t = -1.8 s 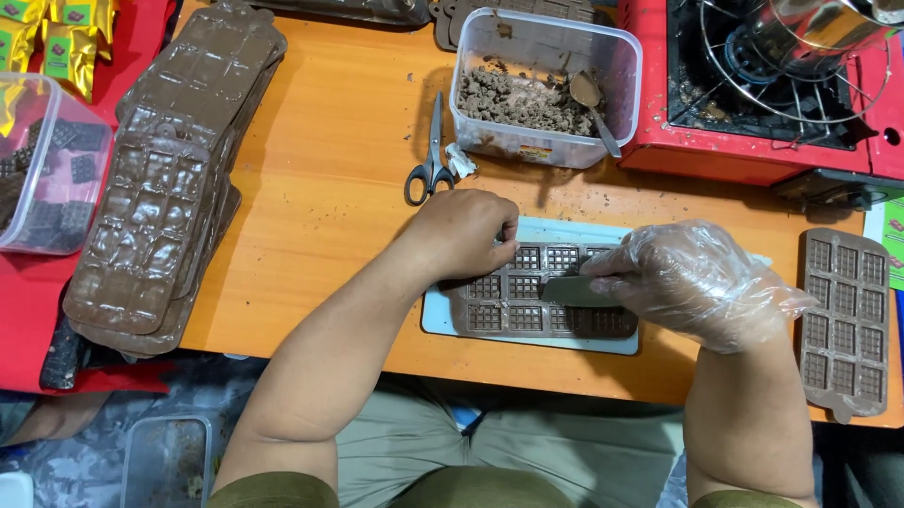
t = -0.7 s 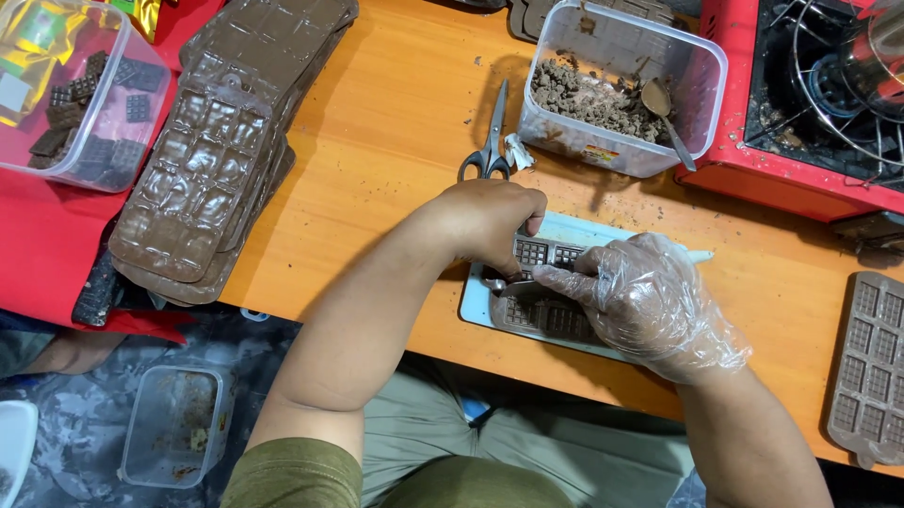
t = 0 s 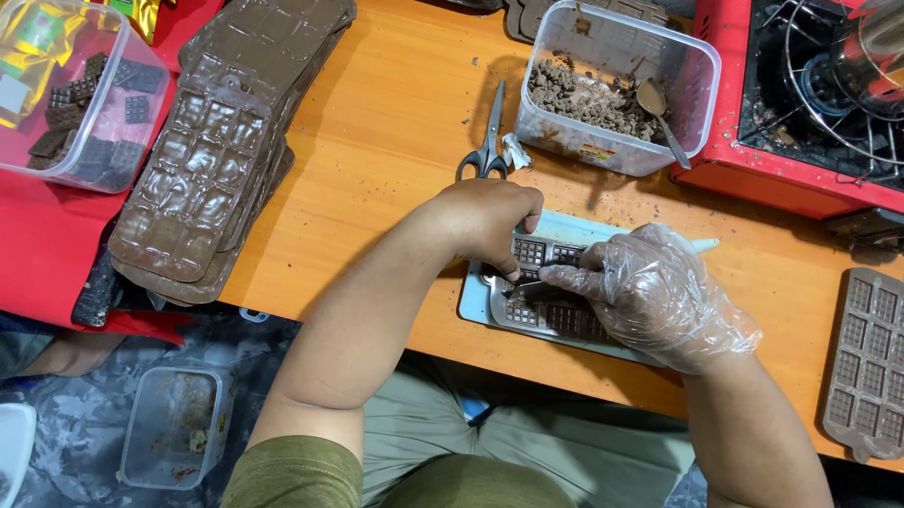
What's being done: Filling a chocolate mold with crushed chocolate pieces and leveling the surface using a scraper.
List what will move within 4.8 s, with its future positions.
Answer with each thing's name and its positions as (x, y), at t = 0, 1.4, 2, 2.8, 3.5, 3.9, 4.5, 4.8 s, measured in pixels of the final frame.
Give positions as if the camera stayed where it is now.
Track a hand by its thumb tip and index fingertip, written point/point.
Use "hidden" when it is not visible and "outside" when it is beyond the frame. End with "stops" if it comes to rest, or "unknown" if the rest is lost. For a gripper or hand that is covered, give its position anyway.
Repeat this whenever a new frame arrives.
white kitchen knife: (605, 272) (627, 265) (652, 280) (643, 288) (647, 287) stops
left hand: (513, 280)/(522, 233) (512, 278)/(524, 234) (553, 243)/(547, 225) (522, 330)/(549, 256) stops
right hand: (589, 281)/(539, 279) (594, 267)/(585, 264) (578, 292)/(620, 288) (573, 303)/(618, 301) (577, 304)/(612, 299) (581, 299)/(614, 294) (579, 306)/(617, 298) (578, 307)/(617, 299)

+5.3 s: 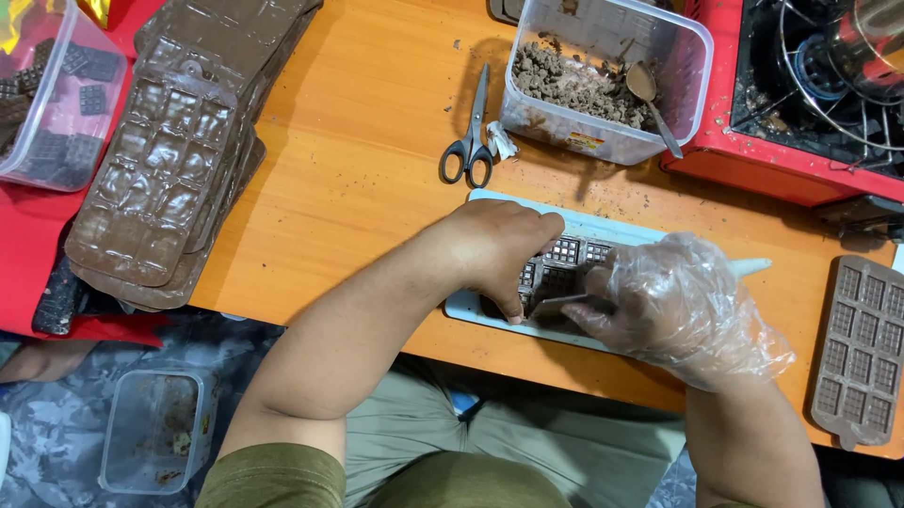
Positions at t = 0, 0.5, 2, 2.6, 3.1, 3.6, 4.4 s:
white kitchen knife: (643, 285) (645, 280) (648, 281) (627, 286) (577, 340) (533, 362) (520, 369)
left hand: (512, 329)/(536, 253) (512, 328)/(536, 252) (513, 326)/(533, 253) (490, 308)/(519, 242) (486, 302)/(519, 247) (483, 300)/(514, 239) (481, 309)/(512, 238)
right hand: (568, 299)/(599, 294) (574, 289)/(600, 283) (570, 284)/(605, 288) (620, 273)/(600, 248) (570, 374)/(602, 279) (544, 391)/(516, 359) (544, 417)/(510, 377)

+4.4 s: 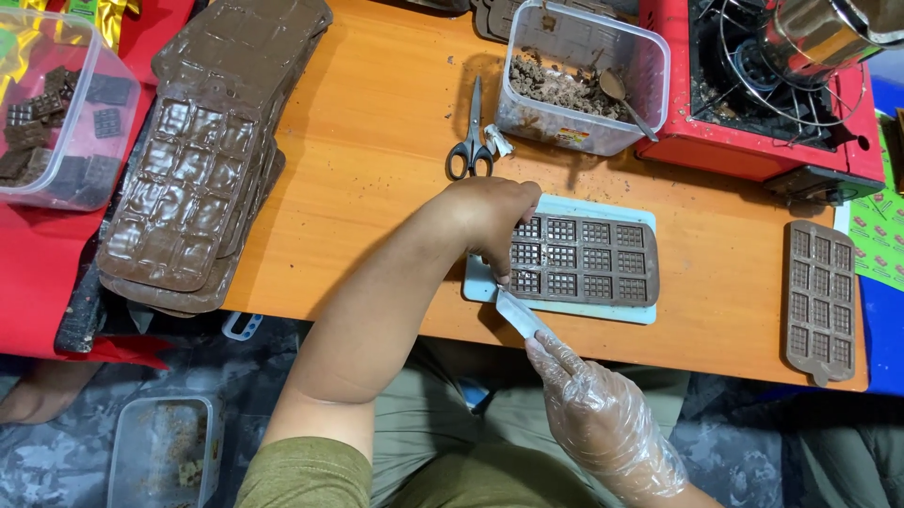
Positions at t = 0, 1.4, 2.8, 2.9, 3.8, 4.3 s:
white kitchen knife: (540, 337) (560, 338) (546, 335) (556, 330) (601, 308) (604, 310)
left hand: (499, 287)/(519, 222) (500, 287)/(519, 224) (498, 270)/(523, 225) (498, 270)/(523, 226) (527, 259)/(523, 217) (529, 264)/(521, 220)
right hand: (566, 380)/(533, 344) (584, 379)/(553, 339) (571, 376)/(538, 337) (576, 373)/(547, 335) (643, 327)/(597, 299) (621, 320)/(596, 300)

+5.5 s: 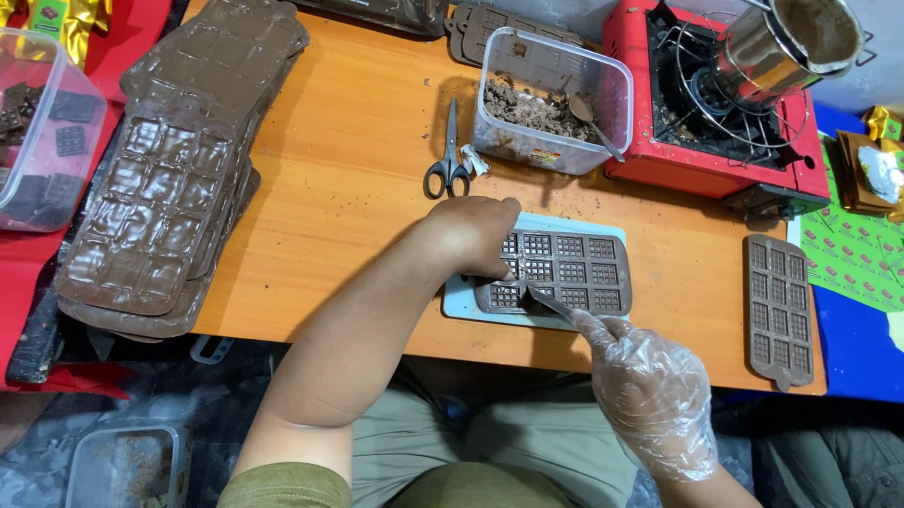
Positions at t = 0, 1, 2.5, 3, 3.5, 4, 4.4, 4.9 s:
white kitchen knife: (582, 322) (590, 320) (634, 293) (613, 299) (608, 310) (606, 211) (567, 167) (587, 239)
left hand: (506, 280)/(502, 231) (507, 281)/(501, 233) (506, 279)/(501, 232) (505, 276)/(502, 229) (503, 269)/(501, 234) (512, 173)/(516, 140) (509, 144)/(513, 126) (494, 151)/(512, 131)
right hand: (618, 342)/(580, 317) (623, 338)/(589, 314) (640, 288)/(604, 284) (628, 303)/(584, 290) (622, 304)/(615, 275) (610, 229)/(618, 160) (571, 179)/(568, 149) (596, 249)/(584, 219)

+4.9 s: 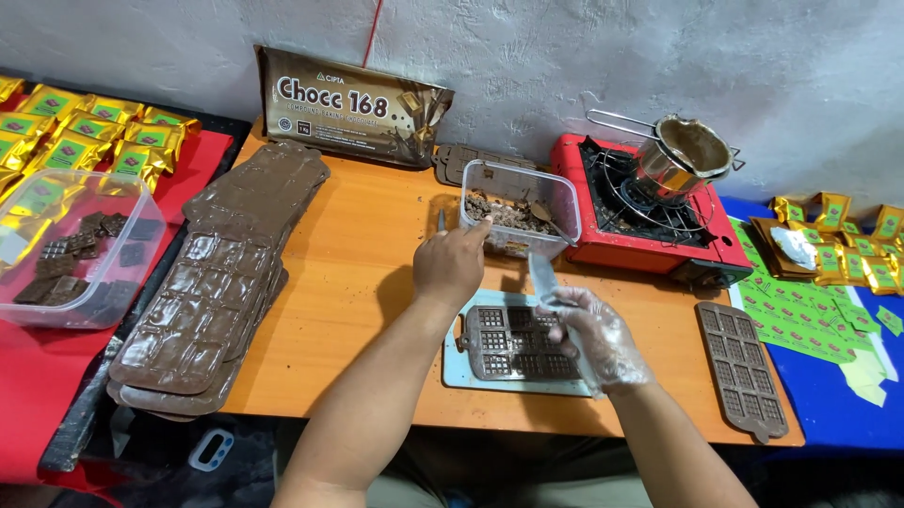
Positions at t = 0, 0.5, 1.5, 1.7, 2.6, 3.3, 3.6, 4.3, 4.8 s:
white kitchen knife: (557, 308) (555, 248) (604, 338) (593, 345) (595, 350) (642, 365) (634, 353) (627, 351) (627, 351)
left hand: (475, 244)/(488, 229) (476, 248)/(487, 226) (503, 313)/(501, 306) (507, 322)/(501, 314) (505, 324)/(498, 316) (513, 303)/(506, 299) (490, 310)/(483, 302) (470, 348)/(457, 327) (483, 341)/(466, 319)
right hand: (565, 314)/(552, 292) (552, 261)/(553, 243) (608, 333)/(603, 327) (591, 339)/(589, 334) (606, 342)/(592, 339) (646, 363)/(645, 335) (643, 348)/(645, 323) (604, 340)/(607, 321) (599, 332)/(600, 309)

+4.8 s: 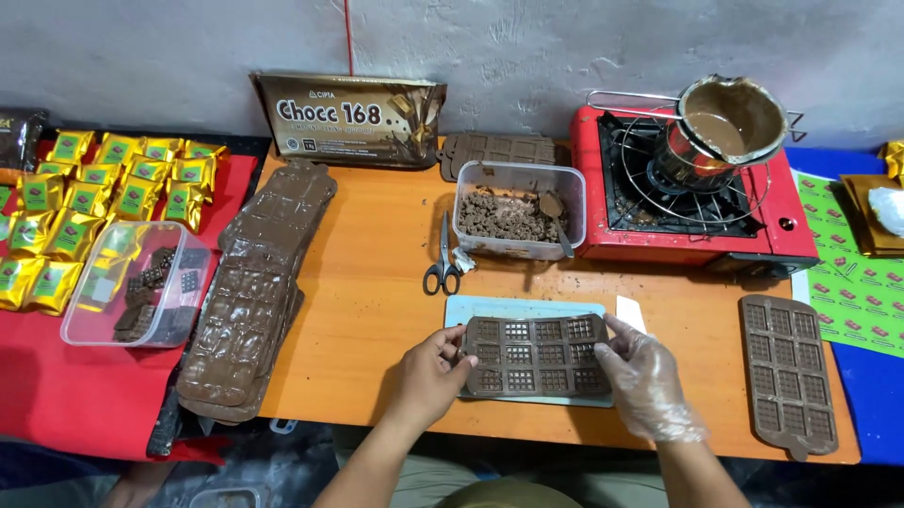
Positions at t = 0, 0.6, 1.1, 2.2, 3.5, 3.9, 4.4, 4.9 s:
white kitchen knife: (637, 346) (637, 346) (637, 346) (637, 346) (646, 362) (616, 382) (552, 382) (545, 380)
brown silicone chocolate mold: (535, 357) (540, 205) (529, 196) (518, 204) (533, 344) stops
left hand: (473, 357)/(463, 330) (466, 198)/(467, 177) (449, 185)/(459, 181) (442, 193)/(445, 202) (476, 383)/(464, 339) (493, 382)/(480, 355) stops
right hand: (599, 346)/(608, 316) (592, 201)/(597, 171) (619, 199)/(601, 200) (592, 201)/(593, 207) (646, 389)/(664, 361) (623, 397)/(612, 373) (568, 394)/(544, 374) (572, 396)/(534, 371)

